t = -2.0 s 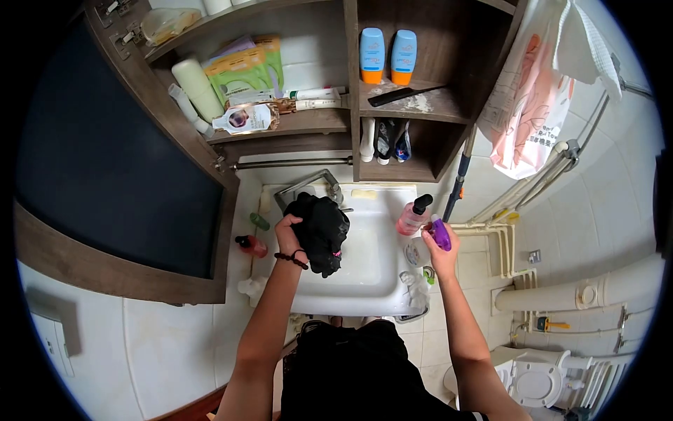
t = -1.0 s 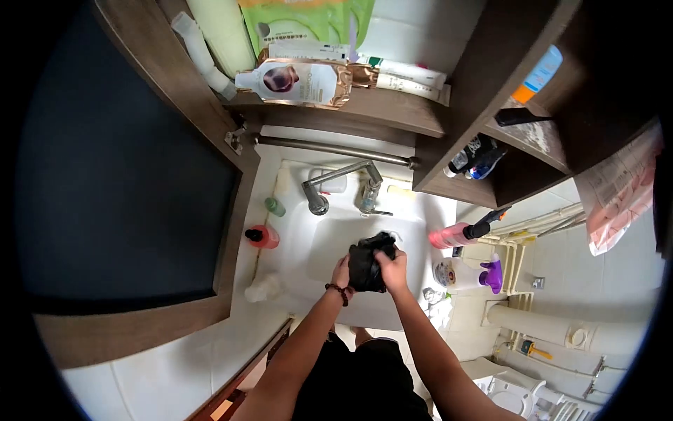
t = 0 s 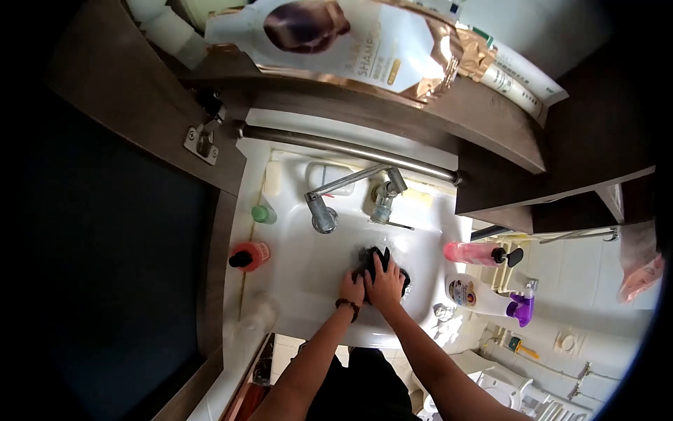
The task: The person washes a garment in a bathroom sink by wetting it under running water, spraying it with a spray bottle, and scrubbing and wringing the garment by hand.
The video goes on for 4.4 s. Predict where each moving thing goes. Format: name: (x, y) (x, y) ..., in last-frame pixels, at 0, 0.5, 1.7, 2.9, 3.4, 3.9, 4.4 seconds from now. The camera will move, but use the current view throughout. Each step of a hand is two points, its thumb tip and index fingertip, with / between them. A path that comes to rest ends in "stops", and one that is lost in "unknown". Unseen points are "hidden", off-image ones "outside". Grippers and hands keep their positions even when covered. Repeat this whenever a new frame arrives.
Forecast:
black garment: (379, 272) (370, 283) (366, 281) (364, 279) (367, 280) (362, 287) (363, 288)

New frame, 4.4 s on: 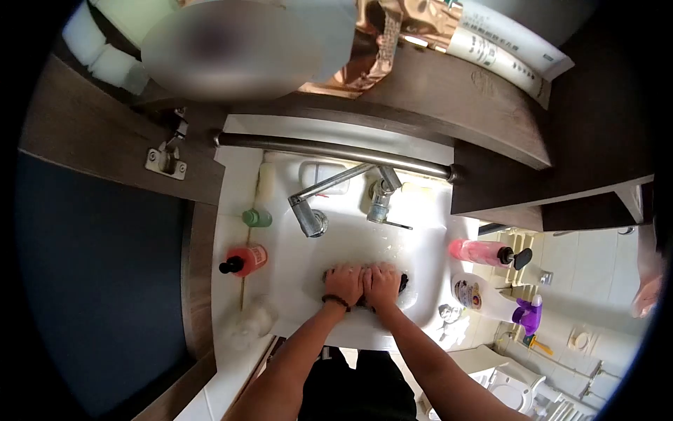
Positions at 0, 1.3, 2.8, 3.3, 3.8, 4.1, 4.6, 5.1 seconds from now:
right hand: (366, 273)/(371, 269) (369, 272)/(373, 269) (367, 262)/(370, 266) (367, 274)/(374, 265) (373, 255)/(376, 261) (370, 274)/(375, 272) (370, 265)/(373, 267) (370, 281)/(376, 272)

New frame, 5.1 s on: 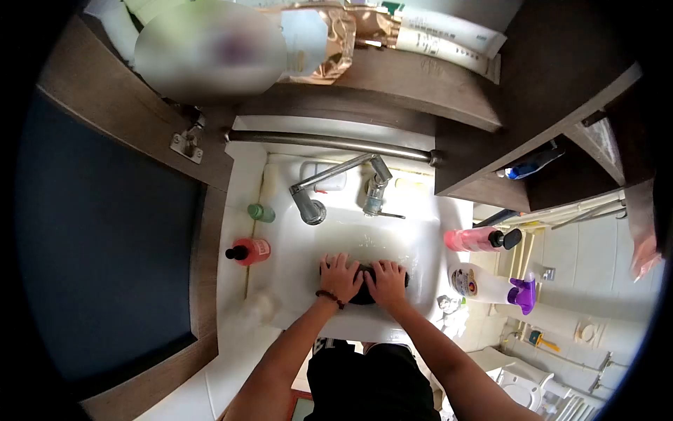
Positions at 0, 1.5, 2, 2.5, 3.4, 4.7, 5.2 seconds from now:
black garment: (364, 286) (365, 268) (364, 278) (365, 271) (366, 269) (362, 277) (366, 272)
left hand: (360, 269)/(354, 263) (362, 251)/(355, 255) (361, 263)/(355, 259) (361, 256)/(354, 253) (362, 254)/(353, 253) (361, 259)/(357, 252) (365, 249)/(360, 253)
right hand: (369, 274)/(374, 265) (372, 252)/(377, 258) (366, 264)/(369, 261) (372, 260)/(378, 264) (375, 257)/(383, 255) (367, 259)/(370, 255) (374, 250)/(376, 256)

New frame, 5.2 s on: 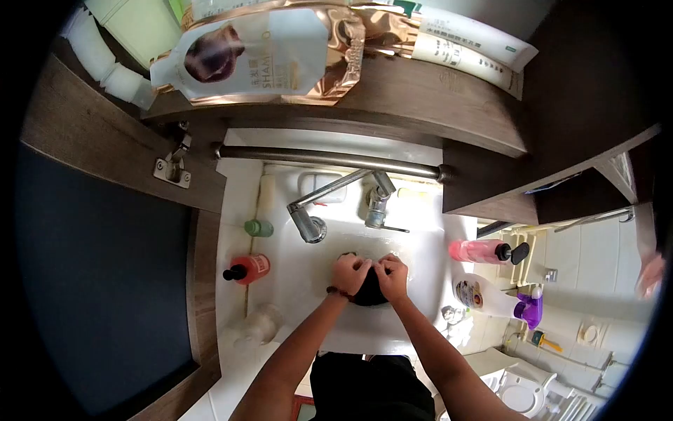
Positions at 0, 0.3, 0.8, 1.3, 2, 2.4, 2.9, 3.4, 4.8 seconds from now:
black garment: (369, 285) (368, 291) (374, 274) (367, 286) (368, 288) (365, 288) (365, 288) (367, 287) (358, 301)
left hand: (367, 261)/(363, 266) (366, 278)/(358, 271) (368, 254)/(363, 259) (365, 277)/(361, 267) (365, 278)/(358, 270) (364, 263)/(356, 264) (366, 276)/(357, 266) (365, 273)/(360, 270) (323, 269)/(324, 274)
right hand: (377, 263)/(379, 268) (372, 279)/(376, 273) (380, 255)/(385, 260) (372, 272)/(376, 270) (374, 276)/(380, 267) (370, 265)/(374, 266) (370, 277)/(375, 270) (380, 271)/(383, 277) (388, 312)/(385, 308)

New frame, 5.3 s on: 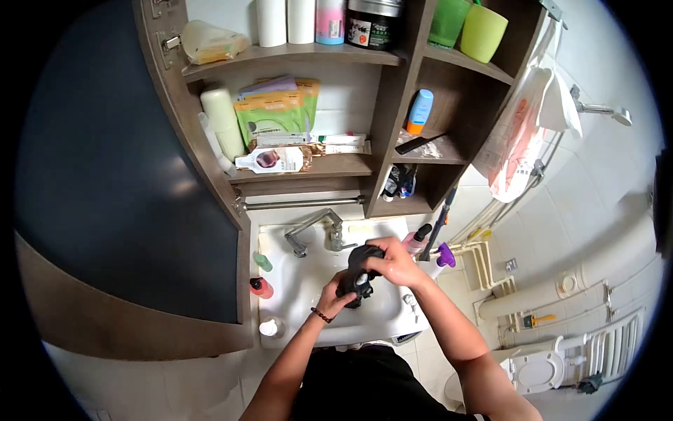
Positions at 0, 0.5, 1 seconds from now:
black garment: (359, 274) (371, 249) (359, 261)
left hand: (354, 292)/(352, 274) (362, 277)/(358, 269) (342, 255)/(342, 238)
right hand: (364, 263)/(360, 262) (397, 235)/(394, 236) (391, 275)/(388, 275)

